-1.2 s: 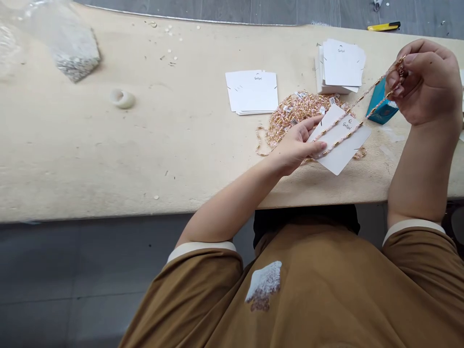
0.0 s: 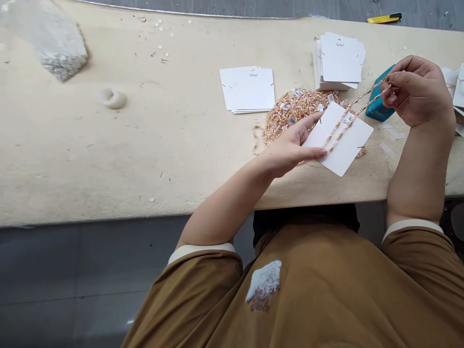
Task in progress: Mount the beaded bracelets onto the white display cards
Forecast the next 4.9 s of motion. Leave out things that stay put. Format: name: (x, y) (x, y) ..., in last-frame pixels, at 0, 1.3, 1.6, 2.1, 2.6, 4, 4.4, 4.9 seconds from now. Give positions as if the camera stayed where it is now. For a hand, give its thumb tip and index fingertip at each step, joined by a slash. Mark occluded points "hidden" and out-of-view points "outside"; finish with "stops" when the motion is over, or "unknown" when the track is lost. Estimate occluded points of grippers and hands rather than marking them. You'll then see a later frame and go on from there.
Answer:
white display card: (338, 138) (316, 116) (317, 124) (330, 134) (333, 134) (331, 123) (297, 86) (313, 108)
pink and gold beaded strand: (351, 117) (323, 122) (326, 124) (336, 131) (331, 122) (323, 121) (286, 103) (300, 123)
left hand: (335, 154)/(336, 113) (313, 104)/(314, 105) (316, 112)/(315, 112) (332, 129)/(325, 131) (329, 125)/(322, 122) (323, 118)/(316, 110) (282, 107)/(269, 76) (301, 109)/(298, 91)
right hand: (382, 81)/(396, 76) (331, 100)/(336, 109) (340, 115)/(347, 113) (357, 110)/(357, 109) (358, 110)/(355, 110) (347, 114)/(343, 106) (304, 172)/(300, 161) (323, 142)/(333, 141)

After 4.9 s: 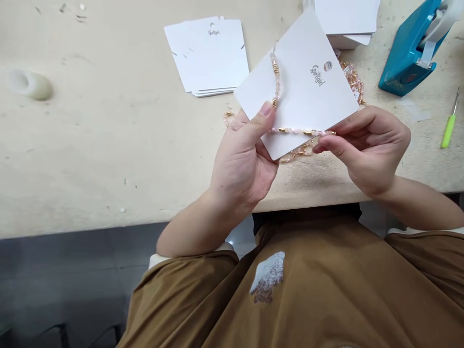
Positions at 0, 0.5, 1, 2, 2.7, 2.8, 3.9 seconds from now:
white display card: (297, 87) (302, 94) (314, 108) (339, 138) (324, 148) (325, 147) (339, 152)
pink and gold beaded strand: (279, 114) (286, 114) (303, 123) (324, 149) (307, 162) (308, 162) (318, 168)
left hand: (278, 90)/(274, 55) (283, 99)/(288, 81) (307, 105)/(303, 96) (327, 139)/(326, 134) (303, 152)/(304, 139) (311, 156)/(307, 141) (322, 164)/(325, 141)
right hand: (314, 145)/(330, 140) (311, 139)/(320, 137) (324, 156)/(322, 138) unknown

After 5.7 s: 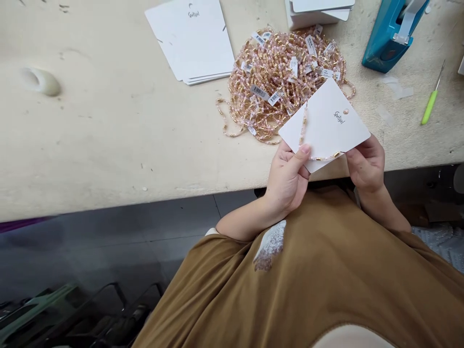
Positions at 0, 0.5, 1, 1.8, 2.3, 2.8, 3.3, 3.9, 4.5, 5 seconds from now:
white display card: (325, 127) (321, 125) (339, 138) (326, 139) (301, 121) (313, 153) (319, 152) (315, 149) (311, 147) (312, 56)
pink and gold beaded strand: (305, 145) (304, 144) (314, 151) (306, 162) (321, 148) (329, 157) (334, 157) (328, 155) (327, 152) (329, 68)
left hand: (313, 140)/(307, 125) (313, 141)/(304, 138) (317, 146)/(311, 132) unknown
right hand: (345, 154)/(344, 130) (334, 144)/(335, 137) (340, 195)/(373, 96) (330, 138)/(332, 132) (306, 165)/(323, 144) (338, 161)/(336, 159) (334, 161)/(331, 152) (331, 156)/(334, 155) (333, 154)/(333, 153) (320, 75)/(335, 71)

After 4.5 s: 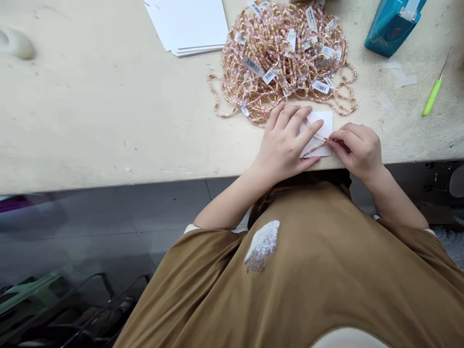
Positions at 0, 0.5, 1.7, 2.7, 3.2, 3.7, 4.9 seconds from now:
white display card: (308, 134) (311, 25) (318, 71) (312, 94) (314, 92) (313, 94) (297, 31)
pink and gold beaded strand: (324, 140) (329, 41) (335, 85) (334, 95) (327, 93) (332, 93) (323, 30)
pile of beaded strands: (283, 63) (283, 63) (279, 23) (273, 29) stops
left hand: (321, 159)/(321, 123) (307, 103)/outside (282, 59)/outside (318, 109)/(317, 87) (320, 101)/(313, 99) (319, 119)/(328, 80) (302, 71)/(315, 33)
right hand: (330, 142)/(330, 142) (319, 46)/(336, 47) (328, 83)/(339, 84) (334, 106)/(337, 96) (331, 90)/(333, 90) (331, 93)/(336, 94) (328, 34)/(326, 32)

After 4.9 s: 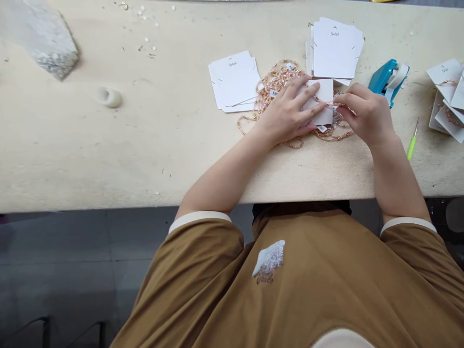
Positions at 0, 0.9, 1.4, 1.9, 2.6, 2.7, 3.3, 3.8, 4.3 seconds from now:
pink and gold beaded strand: (330, 103) (331, 102) (337, 101) (335, 102) (335, 101) (334, 102) (323, 98) (314, 98) (317, 101)
left hand: (313, 125)/(324, 103) (317, 127)/(331, 102) (317, 127)/(330, 102) (318, 128)/(330, 101) (316, 125)/(329, 97) (315, 125)/(328, 99) (316, 124)/(327, 99) (314, 119)/(317, 89) (310, 103)/(321, 95)
right hand: (334, 108)/(332, 104) (330, 94)/(343, 108) (343, 91)/(346, 101) (335, 104)/(339, 108) (339, 89)/(348, 109) (341, 92)/(354, 111) (320, 84)/(336, 103) (314, 91)/(328, 107) (316, 103)/(322, 111)

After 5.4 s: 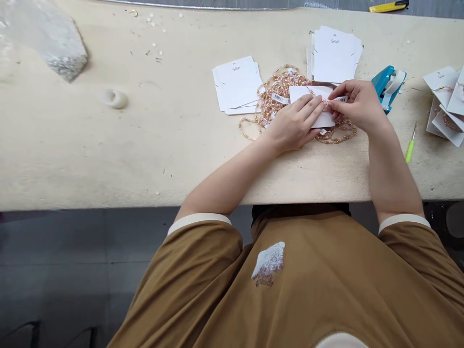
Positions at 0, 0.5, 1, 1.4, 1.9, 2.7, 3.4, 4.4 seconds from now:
pink and gold beaded strand: (326, 104) (323, 106) (325, 105) (323, 106) (322, 103) (316, 104) (318, 105) (315, 110)
left hand: (317, 131)/(324, 103) (321, 105)/(321, 108) (319, 105)/(320, 109) (322, 106)/(319, 109) (320, 106)/(317, 109) (318, 105)/(317, 114) (317, 108)/(319, 110) (311, 109)/(310, 111)
right hand: (324, 105)/(329, 103) (324, 107)/(328, 105) (328, 102)/(334, 94) (322, 110)/(331, 85) (316, 96)/(336, 75) (314, 102)/(317, 97) (320, 111)/(314, 108) (322, 110)/(314, 110)

